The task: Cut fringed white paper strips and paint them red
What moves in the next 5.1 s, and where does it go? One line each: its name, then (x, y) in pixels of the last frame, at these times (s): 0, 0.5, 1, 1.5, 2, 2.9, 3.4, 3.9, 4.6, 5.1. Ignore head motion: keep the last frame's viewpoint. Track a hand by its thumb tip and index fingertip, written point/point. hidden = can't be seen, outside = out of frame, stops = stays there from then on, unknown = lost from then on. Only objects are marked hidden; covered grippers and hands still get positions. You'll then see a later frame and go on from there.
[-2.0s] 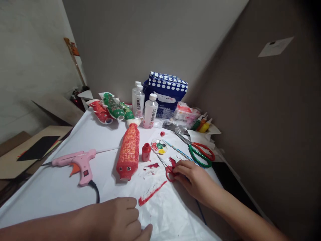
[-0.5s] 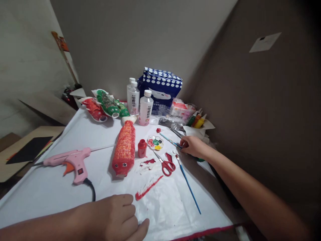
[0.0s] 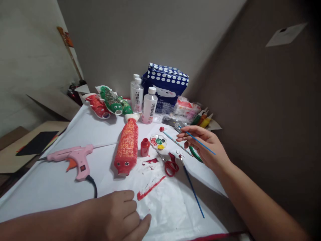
thin blue paintbrush: (198, 141) (175, 140) (175, 142) (175, 142) (200, 162) (169, 185) (160, 182) (161, 182) (175, 186) (172, 178)
left hand: (138, 232)/(150, 222) (133, 232)/(148, 221) (136, 228)/(149, 211) (137, 201)/(147, 194) (138, 197)/(140, 189) (138, 216)/(148, 193) (137, 213)/(147, 191) (138, 209)/(146, 188) (138, 212)/(143, 187) (140, 212)/(143, 187)
right hand: (187, 132)/(182, 132) (170, 142)/(167, 143) (169, 143)/(165, 144) (170, 144)/(165, 145) (184, 163)/(181, 162) (164, 186)/(153, 185) (156, 185)/(149, 184) (158, 186)/(151, 185) (172, 197)/(158, 175) (155, 182)/(148, 180)

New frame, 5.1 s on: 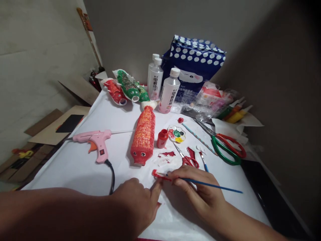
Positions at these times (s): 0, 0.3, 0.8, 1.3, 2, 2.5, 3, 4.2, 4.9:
thin blue paintbrush: (201, 183) (193, 180) (194, 175) (192, 181) (202, 143) (222, 165) (194, 180) (192, 179) (211, 143)
right hand: (176, 181)/(169, 179) (172, 180)/(164, 177) (175, 176)/(168, 173) (173, 179)/(165, 176) (193, 142)/(187, 140) (192, 160)/(185, 157) (173, 181)/(165, 177) (174, 179)/(164, 176) (195, 141)/(192, 141)

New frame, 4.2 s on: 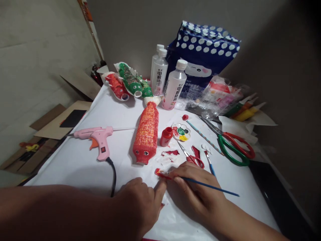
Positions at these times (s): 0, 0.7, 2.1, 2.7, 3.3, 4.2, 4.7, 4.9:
thin blue paintbrush: (200, 183) (221, 144) (200, 180) (202, 184) (225, 147) (231, 152) (215, 197) (196, 196)
fringed white paper strip with red edge: (166, 177) (173, 179) (169, 177) (170, 177) (173, 179) (173, 179) (173, 180) (170, 178)
right hand: (179, 182)/(169, 178) (202, 141)/(198, 141) (181, 180)/(174, 181) (181, 181)/(175, 183) (203, 145)/(200, 144) (204, 148)/(200, 147) (194, 180)/(181, 174) (181, 186)/(172, 182)

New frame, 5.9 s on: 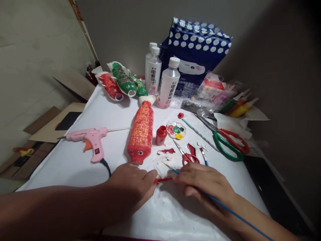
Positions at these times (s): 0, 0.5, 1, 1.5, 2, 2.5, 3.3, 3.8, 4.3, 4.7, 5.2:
thin blue paintbrush: (213, 199) (206, 187) (203, 187) (206, 191) (206, 191) (223, 148) (208, 142) (219, 201) (206, 202) (207, 203) (219, 192)
left hand: (153, 180)/(156, 173) (154, 178)/(155, 173) (152, 177)/(156, 171) (152, 177)/(155, 171) (152, 178)/(156, 170) (152, 178)/(156, 172) (154, 182)/(163, 169) (155, 178)/(162, 172) stops
right hand: (185, 193)/(173, 183) (181, 187)/(175, 190) (179, 189)/(173, 192) (179, 188)/(173, 190) (178, 191)/(173, 193) (202, 143)/(193, 144) (194, 138)/(190, 139) (188, 194)/(181, 195) (181, 195)/(174, 192) (181, 195)/(175, 196) (187, 186)/(181, 188)

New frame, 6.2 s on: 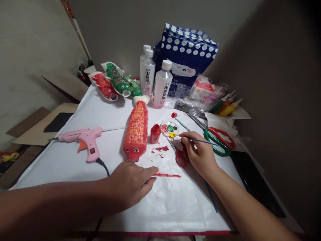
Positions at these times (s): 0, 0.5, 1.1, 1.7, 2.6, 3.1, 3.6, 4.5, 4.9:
thin blue paintbrush: (198, 141) (209, 189) (198, 185) (199, 182) (198, 175) (204, 140) (198, 140) (202, 186) (201, 187)
left hand: (151, 175)/(157, 171) (150, 175)/(154, 172) (150, 174)/(154, 169) (148, 175)/(152, 171) (147, 176)/(150, 173) (148, 177)/(151, 174) (149, 175)/(155, 167) stops
right hand: (184, 138)/(180, 137) (181, 185)/(173, 185) (176, 181)/(167, 179) (177, 184)/(169, 181) (175, 178)/(168, 177) (188, 139)/(184, 139) (184, 137)/(180, 137) (180, 180)/(173, 181) (177, 181)/(170, 182)

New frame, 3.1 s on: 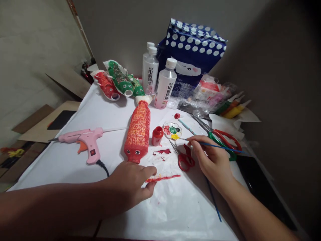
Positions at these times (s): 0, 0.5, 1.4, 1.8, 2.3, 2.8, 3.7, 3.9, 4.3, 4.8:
thin blue paintbrush: (210, 145) (203, 144) (208, 197) (207, 197) (202, 195) (220, 179) (201, 144) (225, 157) (211, 199) (204, 194)
left hand: (149, 181)/(152, 177) (150, 180)/(157, 171) (153, 178)/(158, 173) (154, 176)/(158, 172) (153, 177)/(157, 173) (154, 177)/(158, 171) (152, 179)/(157, 176) (151, 179)/(156, 176) (152, 177)/(155, 175) (152, 177)/(155, 173)
right hand: (193, 143)/(188, 142) (188, 141)/(184, 140) (183, 188)/(176, 189) (180, 189)/(172, 189) (180, 190)/(172, 191) (187, 174)/(181, 174) (187, 140)/(183, 140) (194, 153)/(189, 155) (182, 188)/(174, 188) (179, 188)/(171, 187)

